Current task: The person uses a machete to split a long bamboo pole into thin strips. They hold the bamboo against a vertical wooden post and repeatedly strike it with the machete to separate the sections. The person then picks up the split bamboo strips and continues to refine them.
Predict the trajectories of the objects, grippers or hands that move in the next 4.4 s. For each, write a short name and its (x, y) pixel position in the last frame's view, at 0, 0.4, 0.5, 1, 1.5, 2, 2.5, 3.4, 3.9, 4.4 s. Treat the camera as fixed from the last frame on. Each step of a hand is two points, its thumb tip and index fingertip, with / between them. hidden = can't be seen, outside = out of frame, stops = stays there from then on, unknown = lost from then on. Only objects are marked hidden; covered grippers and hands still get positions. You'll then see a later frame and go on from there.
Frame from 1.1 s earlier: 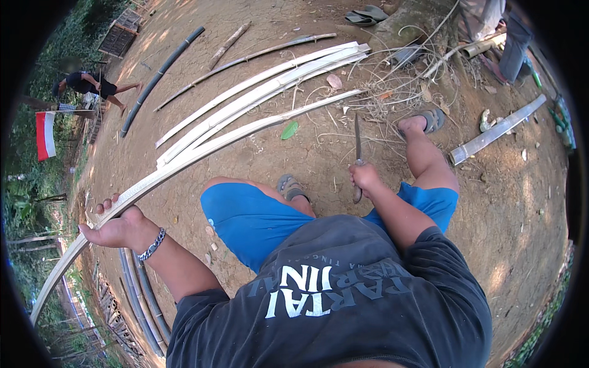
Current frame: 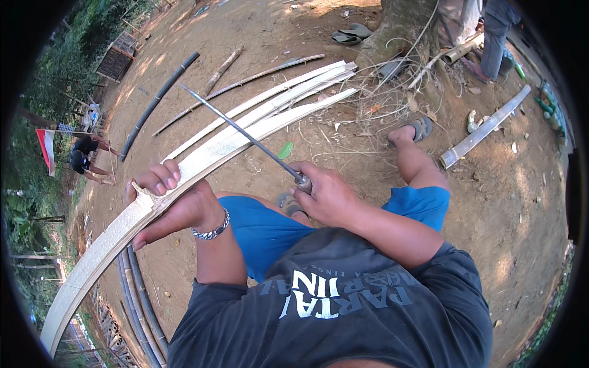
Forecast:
machete: (250, 139) (253, 147) (242, 158) (268, 146) (244, 163) (309, 127) (271, 145) (328, 119) (290, 125) (291, 107)
long pale split bamboo strip: (191, 168) (204, 188) (211, 188) (217, 187) (214, 187) (215, 182) (206, 182) (193, 172) (172, 157) (166, 137)
left hand: (139, 259)/(138, 181) (164, 275)/(155, 201) (169, 280)/(159, 206) (169, 286)/(164, 209) (164, 291)/(163, 214) (153, 293)/(158, 219) (142, 290)/(149, 218) (90, 297)/(100, 226) (31, 264)/(48, 205) unknown
right hand: (295, 189)/(293, 168) (298, 195)/(298, 182) (304, 195)/(302, 182) (314, 192)/(312, 180) (312, 191)/(311, 178) (334, 168)/(333, 160) (324, 176)/(320, 168) (348, 153)/(347, 149) (320, 162)/(320, 156) (315, 144)/(314, 139)

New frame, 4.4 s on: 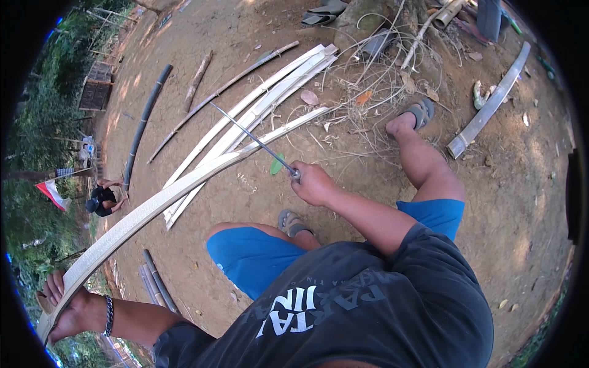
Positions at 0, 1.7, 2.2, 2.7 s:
machete: (259, 142) (328, 116) (313, 119) (353, 122)
long pale split bamboo strip: (143, 215) (154, 210) (157, 197) (161, 186)
right hand: (295, 180)/(293, 172) (343, 140)/(342, 137) (345, 137)/(344, 135) (358, 145)/(361, 144)

